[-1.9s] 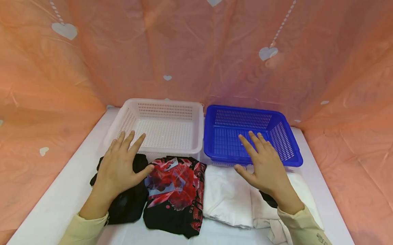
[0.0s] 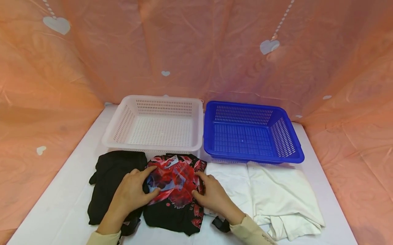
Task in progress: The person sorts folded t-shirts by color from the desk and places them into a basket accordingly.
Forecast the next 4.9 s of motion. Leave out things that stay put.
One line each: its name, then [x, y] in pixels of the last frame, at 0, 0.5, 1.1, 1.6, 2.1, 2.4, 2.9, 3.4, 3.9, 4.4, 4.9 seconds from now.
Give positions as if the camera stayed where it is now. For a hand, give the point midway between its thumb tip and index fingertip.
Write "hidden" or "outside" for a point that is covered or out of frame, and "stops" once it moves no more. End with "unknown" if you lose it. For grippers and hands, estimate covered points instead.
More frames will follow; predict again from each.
black t-shirt with red floral print: [174, 193] [175, 193] [175, 193] [175, 193] [175, 188] [175, 168] [166, 124] [161, 103] [161, 118] [163, 127] [162, 129]
left hand: [156, 179] [160, 178] [163, 178] [162, 178] [156, 175] [153, 160] [143, 119] [139, 99] [142, 110] [144, 119] [144, 122]
right hand: [191, 183] [188, 184] [185, 185] [186, 186] [188, 183] [189, 165] [182, 124] [174, 102] [171, 115] [171, 124] [171, 126]

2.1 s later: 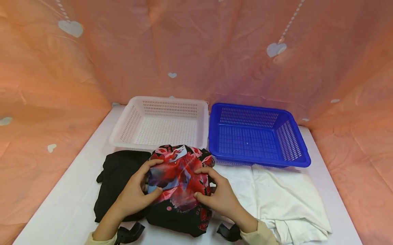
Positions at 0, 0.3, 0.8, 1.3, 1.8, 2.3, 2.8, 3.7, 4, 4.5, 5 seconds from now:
black t-shirt with red floral print: [180, 189] [180, 168] [173, 125] [167, 104] [167, 119] [168, 127] stops
left hand: [161, 175] [158, 160] [150, 119] [146, 100] [149, 111] [150, 120] [150, 122] [108, 168] [103, 178] [112, 180] [116, 180]
right hand: [193, 184] [194, 166] [188, 125] [180, 103] [177, 116] [176, 125] [176, 127] [157, 162] [148, 178] [141, 183] [138, 186]

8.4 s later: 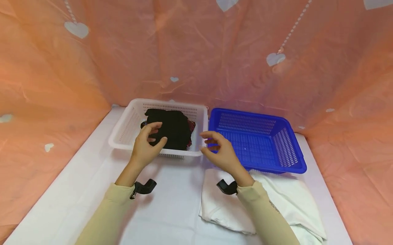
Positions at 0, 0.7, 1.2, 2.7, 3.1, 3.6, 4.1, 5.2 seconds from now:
white folded t-shirt: [226, 202] [226, 202] [226, 202] [232, 195] [244, 160] [255, 136] [252, 135] [244, 143]
left hand: [161, 132] [204, 179] [207, 188] [215, 188] [222, 163] [231, 138] [233, 134] [230, 143]
right hand: [198, 142] [240, 184] [241, 193] [242, 193] [256, 166] [266, 142] [264, 137] [254, 142]

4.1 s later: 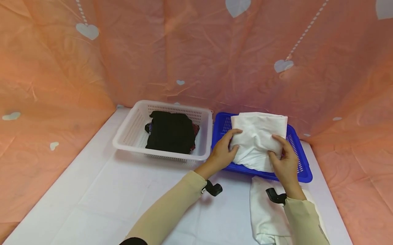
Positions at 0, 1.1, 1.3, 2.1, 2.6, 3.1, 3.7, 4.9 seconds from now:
white folded t-shirt: [258, 141] [249, 149] stops
left hand: [238, 139] [234, 148] [236, 148] [242, 144] [260, 177] [258, 195] [260, 199] [272, 212]
right hand: [269, 144] [259, 148] [259, 149] [267, 149] [286, 183] [300, 200] [298, 205] [287, 204]

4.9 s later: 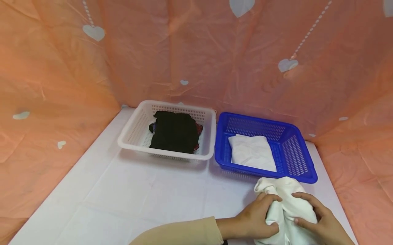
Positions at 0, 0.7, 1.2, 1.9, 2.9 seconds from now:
cream folded t-shirt: [287, 212] [288, 186] [288, 155] [276, 136] [261, 148]
left hand: [276, 213] [266, 182] [253, 151] [245, 134] [240, 144]
right hand: [292, 206] [302, 182] [307, 155] [292, 138] [272, 145]

